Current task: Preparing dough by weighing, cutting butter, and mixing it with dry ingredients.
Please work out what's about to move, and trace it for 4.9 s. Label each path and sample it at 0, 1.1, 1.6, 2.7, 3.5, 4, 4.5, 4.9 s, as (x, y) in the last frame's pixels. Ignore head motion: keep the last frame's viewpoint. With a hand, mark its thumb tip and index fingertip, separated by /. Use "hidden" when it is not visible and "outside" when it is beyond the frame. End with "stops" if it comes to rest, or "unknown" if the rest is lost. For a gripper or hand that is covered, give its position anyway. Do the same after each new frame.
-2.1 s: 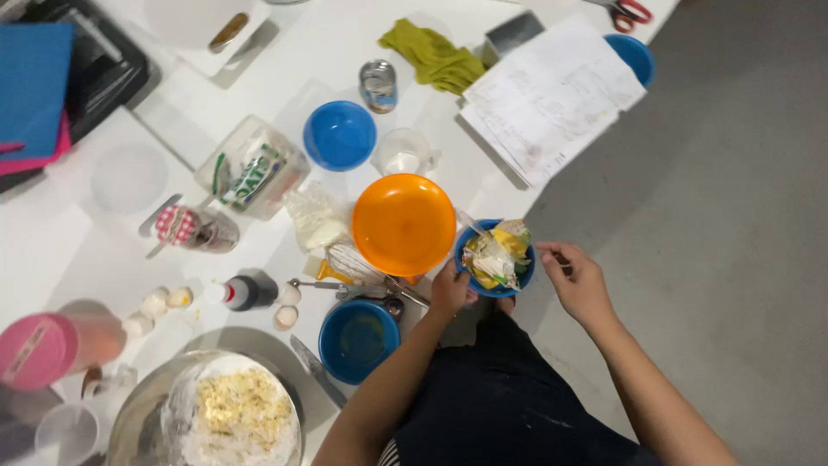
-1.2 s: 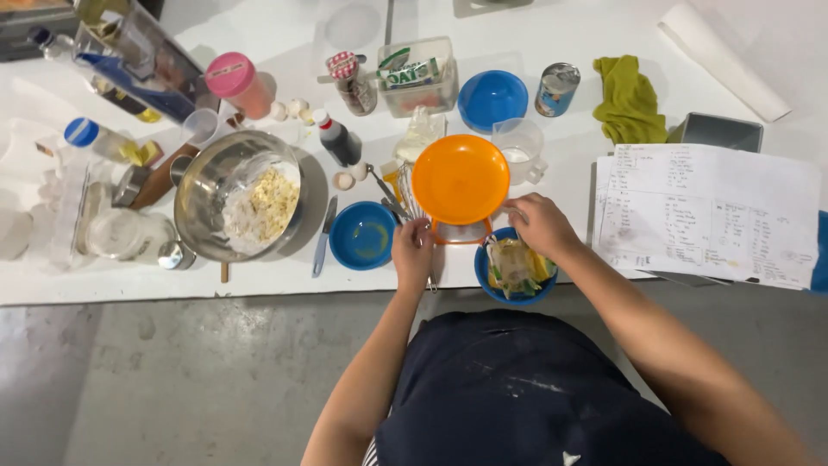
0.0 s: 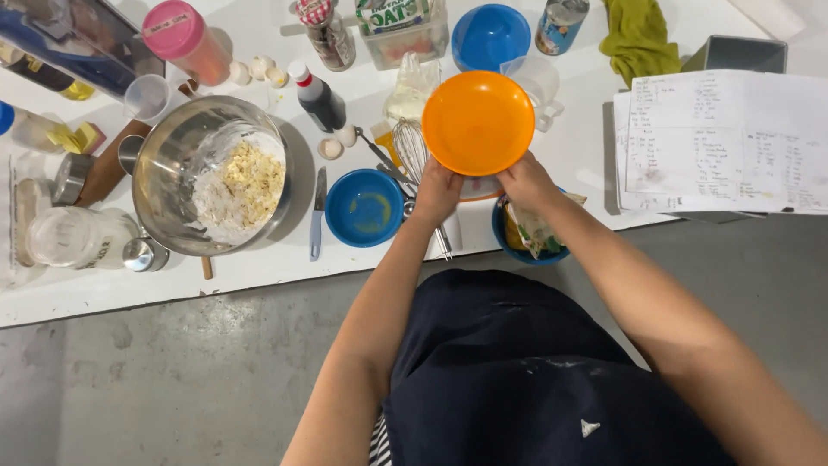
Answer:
butter wrapper: (537, 229) (537, 229) (537, 229) (537, 229) (533, 231) (498, 156) (466, 137) (461, 130)
yellow block of butter: (563, 221) (563, 221) (563, 221) (563, 221) (561, 228) (523, 155) (485, 135) (482, 131)
left hand: (462, 174)/(469, 158) (462, 167)/(468, 146) (461, 168)/(465, 146) (456, 180)/(452, 159) (506, 226)/(503, 233) (441, 144)/(446, 152) (406, 124)/(406, 131) (369, 128)/(372, 137)
right hand: (494, 164)/(489, 152) (488, 160)/(484, 147) (488, 163)/(481, 150) (549, 167)/(541, 141) (577, 215)/(579, 204) (555, 137)/(555, 118) (527, 119)/(525, 95) (617, 151)/(611, 134)

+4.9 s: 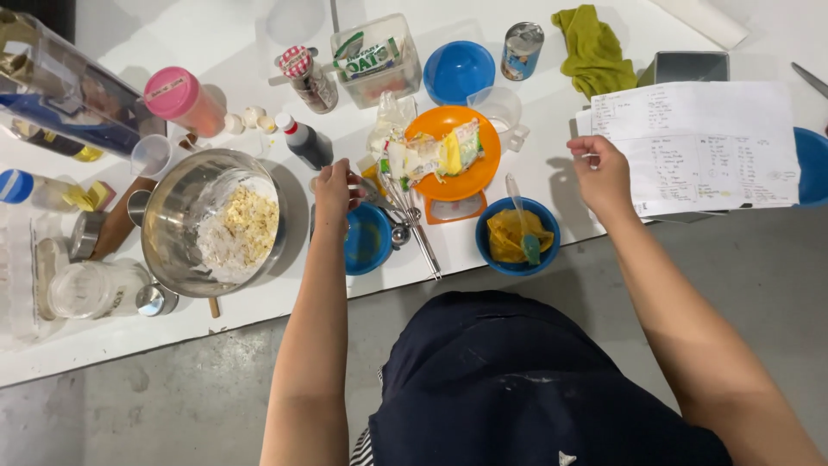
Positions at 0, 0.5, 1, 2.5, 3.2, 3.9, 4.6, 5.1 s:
butter wrapper: (431, 155) (431, 155) (435, 159) (417, 168) (417, 165) (422, 168) (415, 165) (390, 156)
yellow block of butter: (450, 154) (450, 154) (462, 163) (442, 179) (442, 173) (442, 167) (437, 161) (444, 165)
left hand: (344, 162)/(349, 170) (358, 158)/(361, 169) (394, 173)/(397, 179) (427, 176)/(414, 163) (420, 166)/(408, 154) (423, 166)/(423, 160) (418, 162)/(422, 156) (414, 161)/(410, 147)
right hand: (577, 163)/(569, 147) (561, 172)/(554, 161) (479, 158)/(489, 153) (470, 177)/(469, 183) (480, 176)/(474, 181) (498, 166)/(488, 158) (493, 150)/(487, 153) (441, 161)/(447, 164)

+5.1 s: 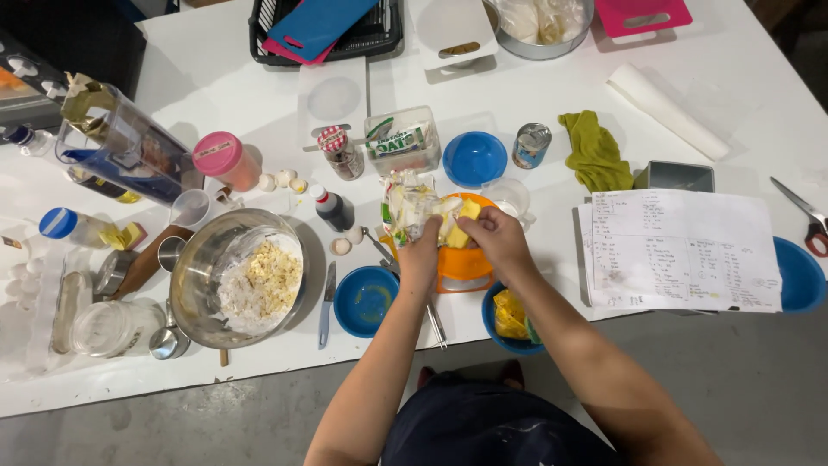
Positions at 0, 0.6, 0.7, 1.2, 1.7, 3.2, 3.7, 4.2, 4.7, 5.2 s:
butter wrapper: (417, 211) (414, 215) (407, 213) (378, 238) (348, 261) (356, 235) (342, 253) (148, 317) (313, 284) (342, 354)
yellow block of butter: (463, 223) (475, 226) (475, 227) (478, 237) (474, 234) (463, 210) (460, 225) stops
left hand: (438, 217)/(435, 205) (420, 224)/(416, 210) (413, 226)/(412, 214) (377, 247)/(369, 232) (344, 269)/(343, 261) (352, 237)/(348, 230) (329, 249)/(335, 240) (168, 301)/(167, 293) (315, 281)/(294, 268) (325, 343)/(328, 324)
right hand: (462, 220)/(466, 222) (480, 218)/(472, 218) (483, 220)/(473, 221) (474, 232)/(489, 233) (473, 212)/(492, 207) (463, 221)/(470, 197) (469, 218)/(474, 186) (563, 242)/(561, 226) (468, 237)/(469, 215) (449, 227)/(449, 207)

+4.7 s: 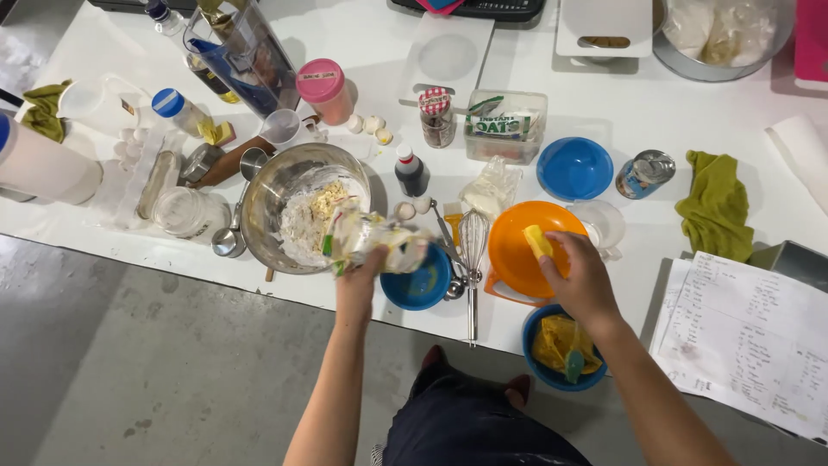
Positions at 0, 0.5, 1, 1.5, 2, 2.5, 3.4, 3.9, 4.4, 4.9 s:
butter wrapper: (375, 243) (383, 314) (403, 257) (407, 275) (420, 290) (412, 281) stops
yellow block of butter: (538, 243) (538, 243) (538, 243) (538, 243) (538, 243) (533, 236) (521, 239) (397, 270) (384, 259) (384, 259)
knife with light blue handle: (372, 261) (372, 261) (372, 261) (372, 261) (372, 261) (372, 261) (372, 261) (372, 261) (371, 246) (367, 289)
left hand: (382, 250)/(366, 230) (372, 302)/(378, 285) (393, 249)/(395, 237) (398, 266)/(402, 265) (399, 273)/(398, 285) (436, 271)/(424, 251) (509, 247)/(517, 229) (397, 277)/(393, 257) (354, 269)/(352, 259) (363, 315)/(355, 308)
right hand: (542, 257)/(552, 235) (528, 243)/(535, 224) (458, 329)/(454, 315) (528, 377)/(525, 365) (542, 281)/(537, 276) (534, 244)/(550, 238) (555, 324)/(545, 313) (488, 335)/(480, 329) (403, 326)/(396, 317) (360, 319)/(369, 305)

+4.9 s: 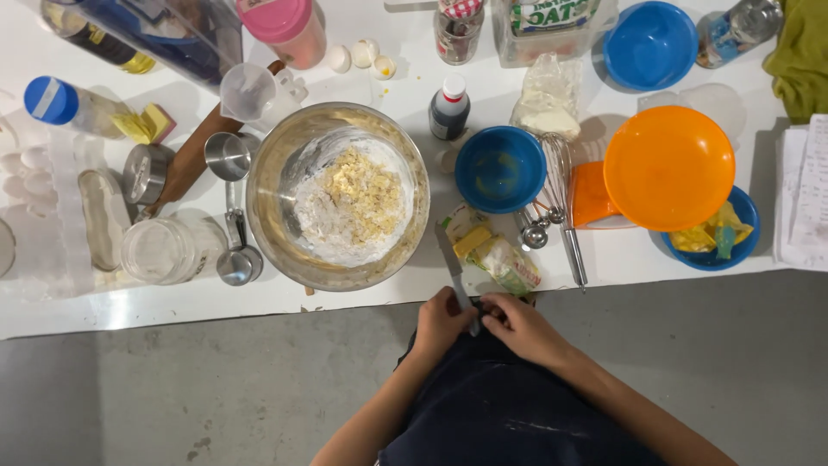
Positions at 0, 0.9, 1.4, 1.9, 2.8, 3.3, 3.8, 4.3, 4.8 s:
yellow block of butter: (472, 241) (481, 227) (479, 226) (476, 225) (671, 187) (684, 178) (697, 185) (667, 170) (665, 158)
knife with light blue handle: (457, 278) (512, 258) (507, 248) (503, 246) (535, 264) (545, 257) stops
left hand: (474, 311)/(457, 305) (484, 239)/(474, 219) (481, 237)/(475, 219) (476, 238)/(468, 220) (665, 198)/(659, 175) (674, 189)/(663, 157) (680, 186)/(672, 154) (658, 185)/(647, 159) (670, 156)/(646, 162)
right hand: (485, 322)/(482, 301) (527, 284)/(528, 253) (529, 278)/(525, 249) (527, 276)/(522, 247) (588, 293)/(581, 270) (714, 345)/(716, 324) (754, 354)/(762, 338) (738, 357)/(740, 338) (734, 331)/(730, 313)

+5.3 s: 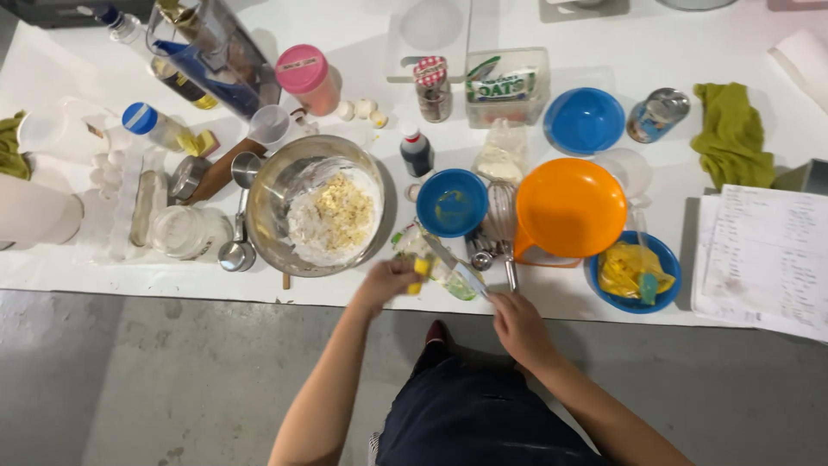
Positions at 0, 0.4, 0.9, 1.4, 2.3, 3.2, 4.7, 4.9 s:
yellow block of butter: (419, 274) (390, 268) (389, 270) (388, 271) (388, 271) (388, 271) (411, 283) (411, 276)
knife with light blue handle: (459, 267) (456, 267) (475, 279) (556, 307) (613, 283) (629, 327) (458, 293) (460, 288)
small piece of butter: hidden hidden (443, 257) (536, 278) hidden hidden hidden hidden
left hand: (420, 277)/(420, 274) (399, 276)/(388, 274) (417, 277)/(408, 254) (517, 290)/(517, 284) (602, 277)/(595, 263) (580, 291)/(586, 274) (413, 293)/(407, 284) (413, 284)/(409, 273)
right hand: (497, 314)/(490, 295) (459, 279)/(461, 264) (484, 296)/(482, 276) (576, 330)/(584, 314) (640, 307)/(643, 300) (664, 352)/(653, 340) (453, 308)/(453, 294) (452, 304)/(454, 285)

